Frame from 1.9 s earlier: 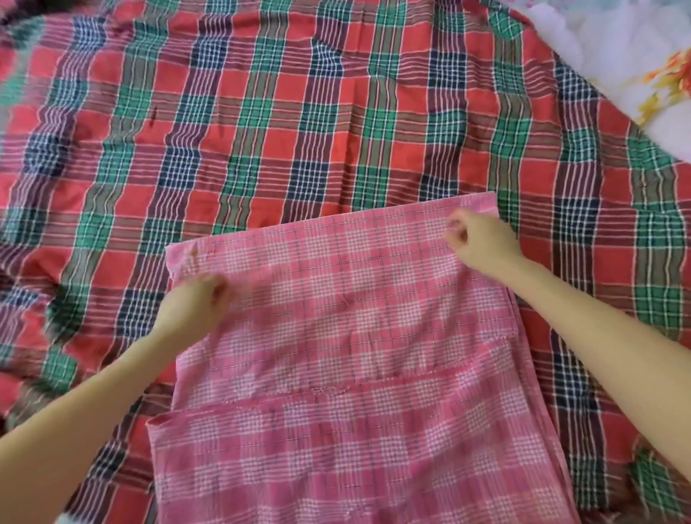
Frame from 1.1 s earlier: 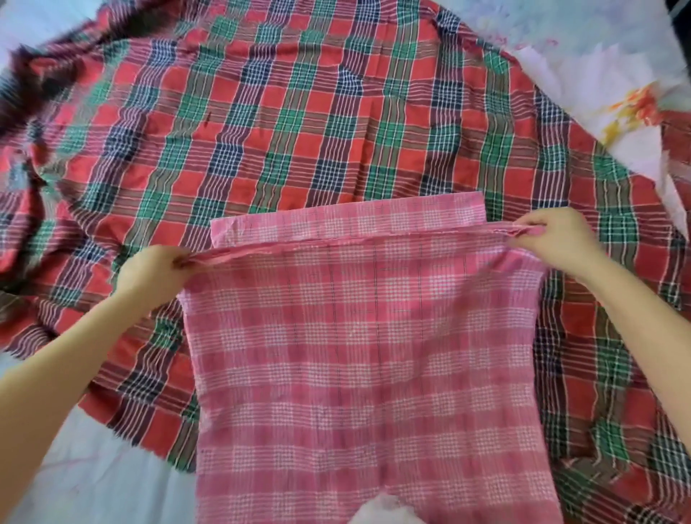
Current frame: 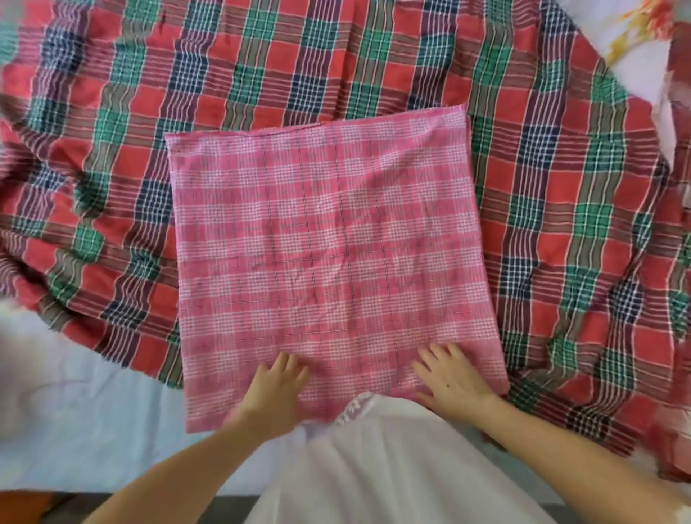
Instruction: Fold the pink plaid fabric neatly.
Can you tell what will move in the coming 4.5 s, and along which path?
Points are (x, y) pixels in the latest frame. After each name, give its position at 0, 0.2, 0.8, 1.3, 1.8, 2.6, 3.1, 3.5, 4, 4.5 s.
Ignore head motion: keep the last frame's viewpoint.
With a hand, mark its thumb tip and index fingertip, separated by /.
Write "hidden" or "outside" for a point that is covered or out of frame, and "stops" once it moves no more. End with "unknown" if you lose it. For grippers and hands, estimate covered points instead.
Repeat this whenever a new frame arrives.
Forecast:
pink plaid fabric: (333, 265) (328, 258) (332, 230) (340, 220) (342, 227) (284, 223) (284, 222) (292, 222) (266, 221) (274, 210)
left hand: (303, 423)/(297, 380) (282, 415)/(297, 364) (225, 424)/(235, 383) (140, 169)/(142, 166) (207, 159)/(179, 146) (278, 155)/(289, 163) (307, 158)/(295, 153) (316, 224)/(318, 204) (143, 224)/(175, 229) (173, 219)/(164, 199)
right hand: (418, 397)/(430, 371) (451, 390)/(424, 356) (460, 261)/(457, 258) (475, 117)/(482, 116) (451, 149)/(480, 146) (322, 211)/(317, 161) (339, 286)/(318, 251) (369, 214)/(386, 208) (177, 263)/(177, 220) (225, 247)/(234, 231)

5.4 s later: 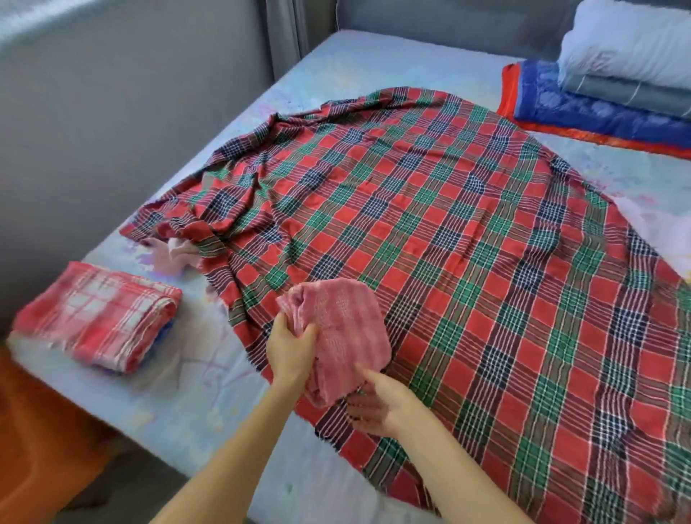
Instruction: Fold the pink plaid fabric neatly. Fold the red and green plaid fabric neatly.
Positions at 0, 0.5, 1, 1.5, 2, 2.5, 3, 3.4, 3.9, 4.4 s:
pink plaid fabric: (338, 335) (253, 377) (148, 319) stops
red and green plaid fabric: (459, 270) (459, 270) (459, 270) (459, 270) (459, 270) (475, 323) (553, 349) (545, 327) (529, 307) (473, 279)
left hand: (313, 323)/(305, 319) (106, 379)/(142, 331) (16, 264)/(16, 261) (156, 312)/(162, 304) (317, 370)/(326, 369) (515, 494)/(520, 486) outside (616, 482)/(633, 498) (660, 429)/(622, 428) (533, 328)/(546, 323)
right hand: (348, 360)/(350, 386) (270, 408)/(275, 390) (122, 312)/(128, 303) (248, 373)/(250, 374) (446, 505)/(434, 504) outside outside outside (614, 495)/(619, 518) (588, 429)/(596, 391)

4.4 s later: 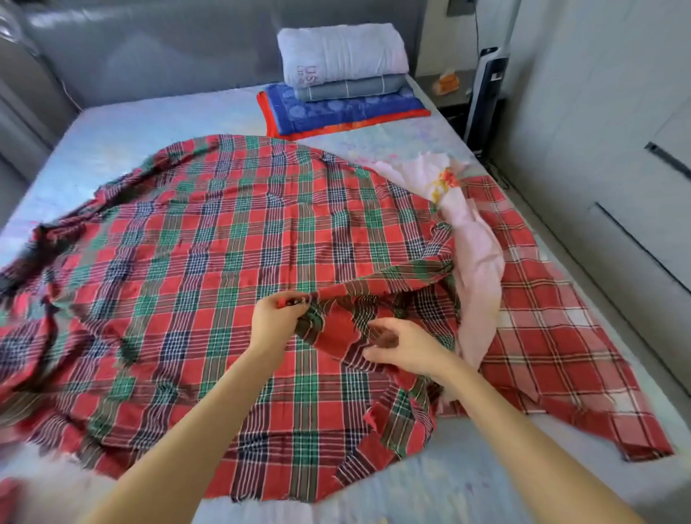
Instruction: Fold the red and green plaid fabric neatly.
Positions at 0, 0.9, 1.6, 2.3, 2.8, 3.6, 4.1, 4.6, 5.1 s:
red and green plaid fabric: (243, 297) (231, 278) (221, 285) (209, 292) (215, 296) (236, 269) (220, 273) (229, 282) (227, 292)
left hand: (306, 305)/(308, 297) outside outside outside outside outside outside outside unknown
right hand: (362, 350)/(367, 319) outside outside outside outside outside outside outside unknown

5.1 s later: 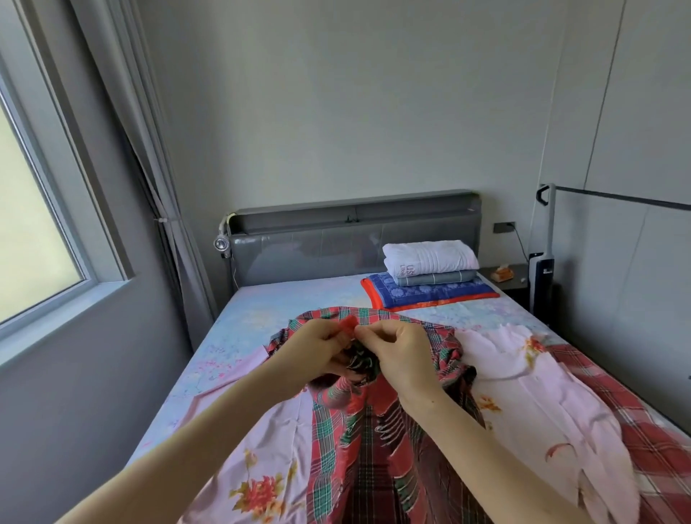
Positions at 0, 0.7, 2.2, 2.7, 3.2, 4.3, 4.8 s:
red and green plaid fabric: (378, 421) (364, 477) (399, 331) (403, 315) (400, 324) (401, 435) (408, 373)
left hand: (349, 335)/(359, 348) (349, 347)/(350, 361) (411, 105)/(413, 110) unknown
right hand: (353, 323)/(351, 334) (340, 369)/(339, 364) (449, 303)/(454, 301) (419, 318)/(425, 325) (499, 251)/(497, 232) (448, 372)/(439, 356) (458, 418)/(463, 422)

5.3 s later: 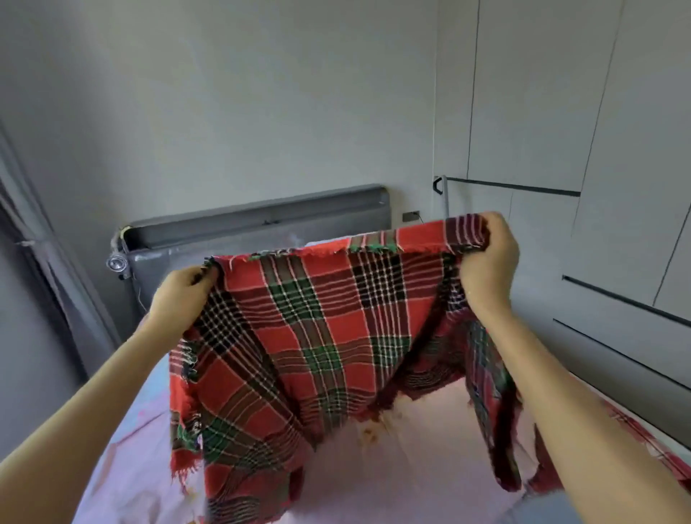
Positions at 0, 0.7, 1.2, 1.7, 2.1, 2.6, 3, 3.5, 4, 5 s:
red and green plaid fabric: (329, 340) (319, 434) (317, 422) (268, 233) (253, 189) (293, 307) (300, 403) (371, 483) (387, 521) (305, 453)
left hand: (215, 265)/(215, 293) (225, 385)/(211, 389) (210, 422)/(205, 424) (146, 168)/(142, 170) (123, 129)/(115, 125) (171, 355)/(159, 353) (172, 487)/(166, 479) outside outside (222, 471)/(230, 469)
right hand: (470, 239)/(458, 228) (451, 366)/(451, 373) (390, 409)/(406, 402) (341, 141)/(337, 136) (366, 106)/(365, 99) (412, 283)/(406, 292) (470, 376)/(468, 388) (576, 470)/(563, 471) (566, 512)/(549, 512) (293, 444)/(293, 448)

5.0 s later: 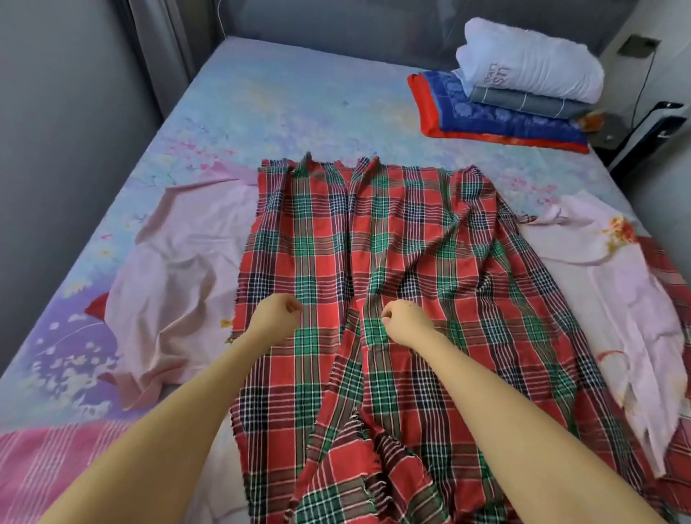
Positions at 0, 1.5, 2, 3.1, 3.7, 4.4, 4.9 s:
red and green plaid fabric: (399, 335) (383, 257) (382, 229) (344, 230) (348, 223) (322, 222) (320, 208)
left hand: (292, 308)/(301, 307) (378, 253)/(374, 256) (315, 188)/(316, 180) (255, 241)/(248, 211) (256, 239)/(250, 208) (248, 232)/(247, 215) (248, 228)/(245, 218)
right hand: (388, 317)/(384, 318) (391, 233)/(398, 240) (341, 234)/(343, 238) (343, 228)/(346, 229) (337, 184)/(338, 187) (270, 167)/(269, 168) (288, 159)/(290, 160)

